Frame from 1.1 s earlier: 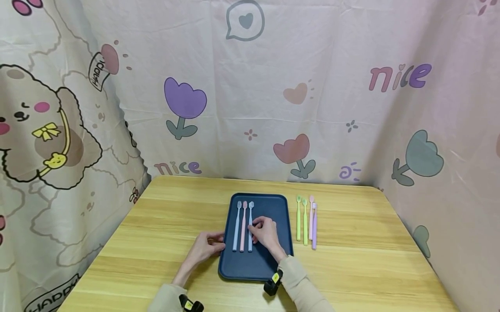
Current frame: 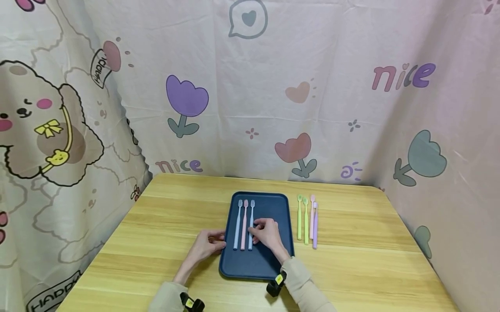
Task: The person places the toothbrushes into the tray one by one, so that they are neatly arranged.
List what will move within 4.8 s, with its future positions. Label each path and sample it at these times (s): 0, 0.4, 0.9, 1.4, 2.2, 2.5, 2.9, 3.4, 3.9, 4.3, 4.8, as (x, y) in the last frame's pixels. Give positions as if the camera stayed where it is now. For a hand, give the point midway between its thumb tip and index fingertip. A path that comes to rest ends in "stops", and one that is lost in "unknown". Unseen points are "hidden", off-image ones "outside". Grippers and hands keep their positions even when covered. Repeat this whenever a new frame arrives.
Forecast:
right hand: (245, 227) (244, 228) (244, 228) (244, 228) (244, 228) (244, 228) (245, 227) (260, 225) (301, 223) (314, 224) (313, 227)

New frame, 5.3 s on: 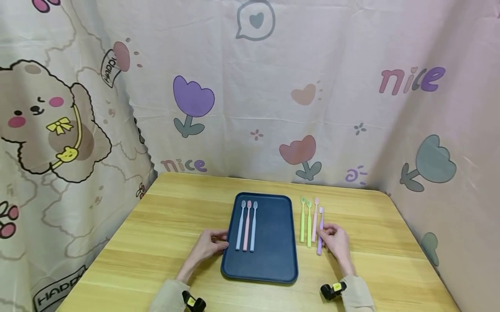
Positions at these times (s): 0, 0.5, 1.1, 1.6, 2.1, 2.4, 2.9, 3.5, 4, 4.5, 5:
purple toothbrush: (321, 231) (321, 231) (323, 231) (322, 228) (319, 220) (311, 219) (297, 218) (279, 222) (271, 224) (266, 225) (263, 225)
right hand: (317, 232) (316, 232) (319, 233) (319, 229) (314, 223) (306, 221) (291, 220) (274, 223) (266, 225) (260, 226) (258, 226)

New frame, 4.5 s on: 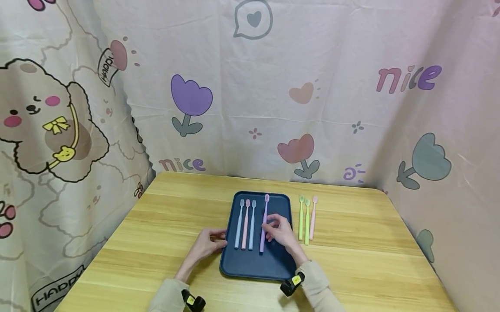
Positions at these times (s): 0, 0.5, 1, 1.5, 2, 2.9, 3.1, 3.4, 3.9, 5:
right hand: (259, 224) (256, 225) (255, 225) (255, 225) (255, 227) (254, 228) (254, 228) (253, 228) (283, 218) (314, 223)

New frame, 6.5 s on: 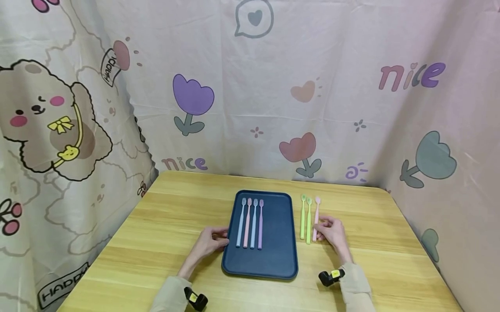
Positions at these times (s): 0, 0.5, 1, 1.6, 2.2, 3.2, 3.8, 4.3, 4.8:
pink toothbrush: (316, 219) (318, 221) (320, 222) (318, 219) (304, 218) (277, 218) (271, 221) stops
right hand: (313, 224) (314, 228) (316, 228) (313, 226) (299, 224) (271, 224) (265, 229) stops

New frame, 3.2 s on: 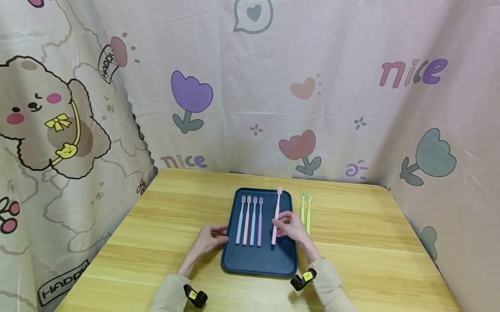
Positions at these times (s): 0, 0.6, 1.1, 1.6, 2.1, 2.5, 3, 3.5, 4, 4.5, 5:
pink toothbrush: (277, 216) (270, 219) (269, 221) stops
right hand: (270, 222) (265, 227) (263, 228) (263, 226) (262, 227) (262, 227) (262, 227) (269, 222) (285, 219) (309, 219) (308, 220)

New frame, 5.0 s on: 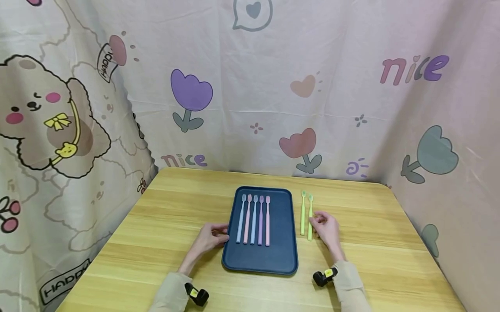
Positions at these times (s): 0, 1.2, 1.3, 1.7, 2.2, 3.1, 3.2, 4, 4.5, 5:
lime green toothbrush: (310, 218) (313, 221) (313, 221) (313, 220) (305, 215) (283, 216) (282, 217) (277, 218) stops
right hand: (308, 219) (309, 225) (309, 225) (309, 223) (301, 219) (279, 220) (277, 220) (272, 222) stops

